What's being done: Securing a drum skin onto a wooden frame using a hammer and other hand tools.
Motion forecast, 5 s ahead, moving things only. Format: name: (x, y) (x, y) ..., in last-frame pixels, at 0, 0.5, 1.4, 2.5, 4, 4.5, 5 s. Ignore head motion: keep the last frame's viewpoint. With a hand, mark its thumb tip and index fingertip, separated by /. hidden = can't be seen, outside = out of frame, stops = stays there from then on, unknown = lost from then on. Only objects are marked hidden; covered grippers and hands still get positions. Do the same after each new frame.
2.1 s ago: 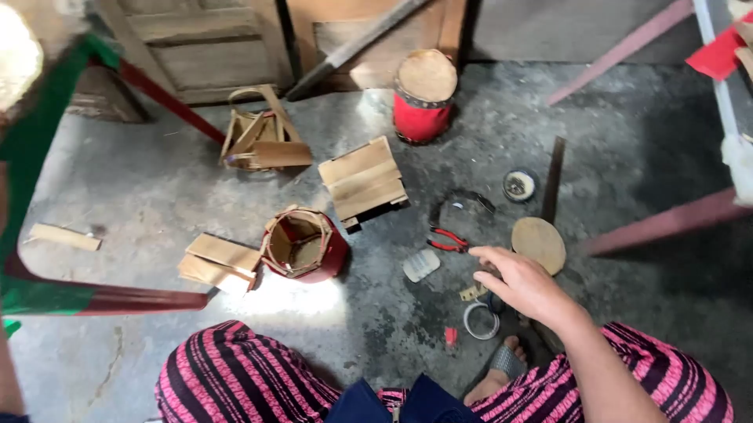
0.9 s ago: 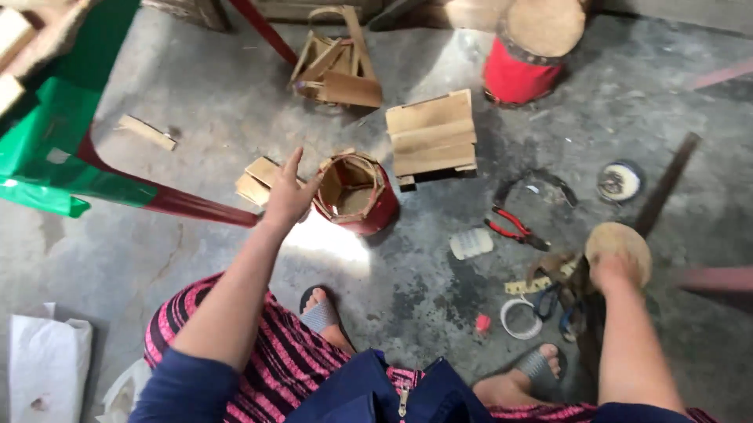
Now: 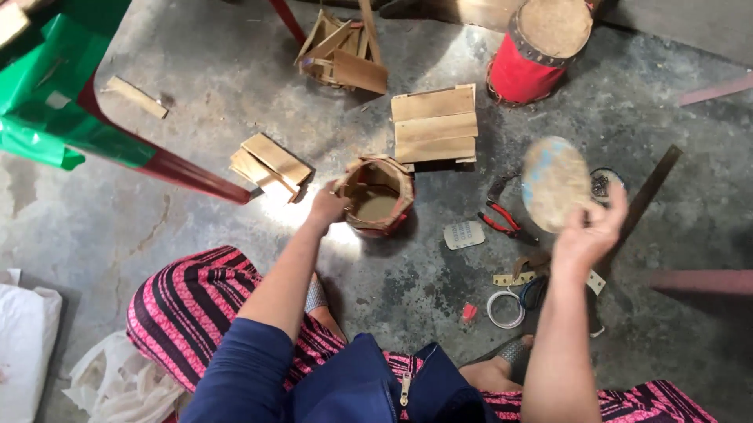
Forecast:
round tan drum skin: (557, 184) (413, 205) (418, 208) (415, 204) stops
red open-topped wooden drum frame: (376, 196) (398, 237) hidden (437, 235) stops
left hand: (346, 202)/(338, 183) (387, 210)/(381, 196) (420, 233)/(422, 198) (423, 235)/(431, 226) (431, 232)/(435, 220) stops
right hand: (578, 213)/(616, 183) (428, 237)/(421, 234) (456, 232)/(454, 220) (463, 229)/(450, 219) stops

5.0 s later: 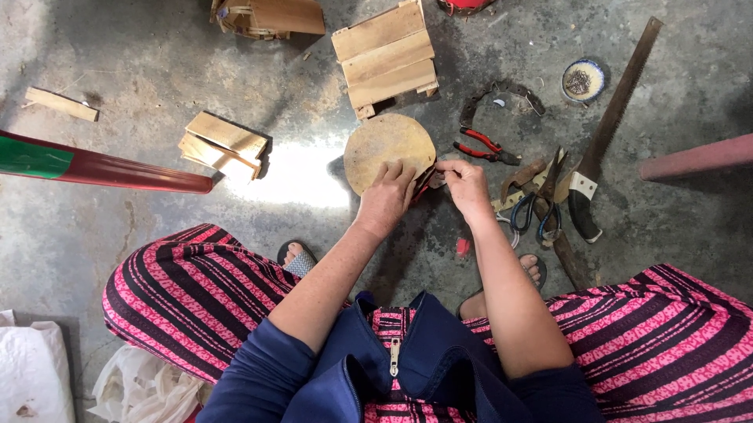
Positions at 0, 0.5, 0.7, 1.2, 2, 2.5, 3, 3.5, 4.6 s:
left hand: (414, 183)/(413, 170) (416, 194)/(416, 170) (416, 194)/(416, 170) (417, 194)/(418, 172) (413, 177)/(413, 171) (406, 173)/(405, 171) (409, 175)/(407, 174) (401, 168)/(404, 163) (409, 171)/(405, 170)
right hand: (448, 174)/(435, 165) (452, 175)/(439, 167) (454, 170)/(442, 161) (436, 167)/(431, 163) (434, 160)/(433, 158) (438, 166)/(432, 159) (442, 161)/(432, 160) stops

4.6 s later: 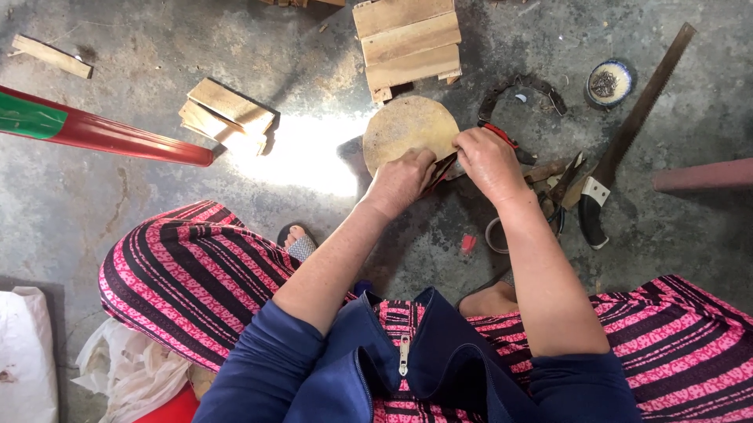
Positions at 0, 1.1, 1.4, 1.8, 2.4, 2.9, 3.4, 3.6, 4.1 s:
blue-handled scissors: (559, 195) (559, 195) (559, 195) (559, 195) (558, 191) (566, 175) (566, 146) stops
wooden-handled claw hammer: (542, 176) (542, 176) (542, 176) (542, 176) (542, 176) (542, 176) (568, 215) (559, 206) (536, 140)
left hand: (432, 165)/(427, 163) (442, 184)/(450, 156) (449, 177)/(449, 152) (439, 176)/(445, 152) (444, 177)/(449, 142) (439, 173)/(461, 152) (442, 182)/(449, 144) (441, 182)/(447, 145) (446, 175)/(450, 161)
right hand: (462, 151)/(461, 149) (473, 165)/(456, 145) (465, 169)/(454, 145) (464, 173)/(456, 141) (532, 205)/(569, 195) (548, 190)/(573, 178) (554, 225)/(568, 215) (544, 221)/(563, 212) (527, 174)/(542, 164)

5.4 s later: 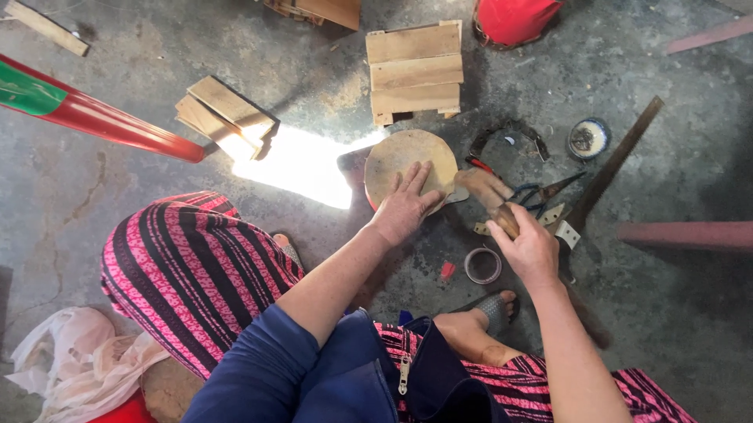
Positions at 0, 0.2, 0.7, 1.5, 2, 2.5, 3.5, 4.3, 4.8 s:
round tan drum skin: (411, 169) (413, 172) (402, 169) (383, 162) (376, 168) (374, 170) (383, 161) (400, 163) (410, 167)
wooden-handled claw hammer: (502, 214) (521, 214) (515, 262) (509, 243) stops
left hand: (436, 203)/(441, 195) (426, 184)/(431, 166) (362, 157)/(360, 153) (357, 171)/(349, 167) (356, 168)/(350, 164) (353, 168)/(350, 165) (357, 169)/(342, 161) (364, 164)/(362, 165) (366, 171)/(363, 170)
right hand: (489, 228)/(509, 206) (511, 227)/(529, 215) (507, 264)/(517, 250) (395, 143)/(374, 115) (378, 147)/(369, 132) (380, 148)/(374, 134) (376, 147)/(363, 121) (385, 147)/(372, 125) (401, 158)/(392, 137)

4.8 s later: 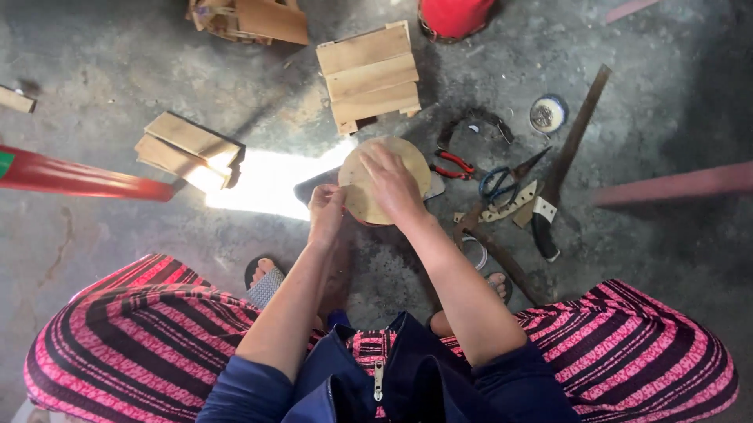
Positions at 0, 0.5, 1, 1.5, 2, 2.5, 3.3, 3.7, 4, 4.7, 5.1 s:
round tan drum skin: (384, 181) (392, 179) (386, 185) (375, 206) (383, 198) (387, 191) (384, 190) (376, 200) (377, 200) (380, 192) (384, 188)
left hand: (341, 190)/(338, 189) (352, 186)/(347, 185) (343, 188)/(347, 193) (335, 208)/(333, 210) (344, 200)/(342, 203) (348, 193)/(345, 200) (345, 191)/(343, 200) (336, 202)/(334, 205) (337, 202)/(335, 202) (341, 195)/(339, 198) (342, 190)/(339, 195)
right hand: (374, 175)/(361, 156) (497, 207)/(499, 206) (551, 148)/(555, 146) (545, 136)/(547, 135) (554, 138)/(555, 136) (570, 131)/(569, 130) (564, 138)/(563, 136) (551, 142)/(557, 143) (546, 145)/(559, 147) (564, 145)/(571, 136) (546, 113)/(542, 111)

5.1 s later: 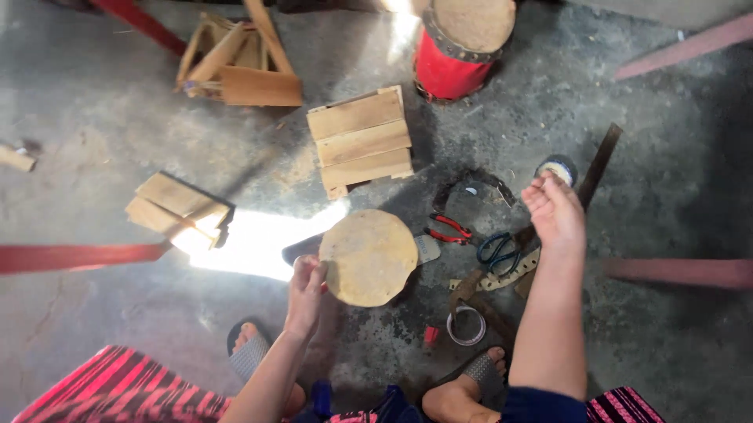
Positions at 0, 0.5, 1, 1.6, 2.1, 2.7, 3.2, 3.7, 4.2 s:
round tan drum skin: (368, 257) (360, 252) (359, 257) (361, 270) (361, 270) (365, 266) (368, 263) (360, 248) (337, 255)
small metal nail: hidden hidden hidden hidden hidden (566, 189) (577, 178) (461, 208) (332, 241)
left hand: (322, 260)/(319, 264) (316, 258)/(314, 257) (311, 265)/(311, 264) (314, 278)/(313, 278) (314, 276)/(315, 275) (318, 274)/(319, 272) (322, 270)/(320, 274) (319, 258)/(316, 258) (316, 269)/(304, 262)
right hand: (551, 175)/(547, 173) (430, 232)/(423, 206) (464, 217)/(464, 207) (572, 185)/(570, 180) (556, 188)/(559, 187) (574, 187)/(577, 185) (584, 179)/(595, 165) (428, 187)/(429, 183) (335, 238)/(334, 235)

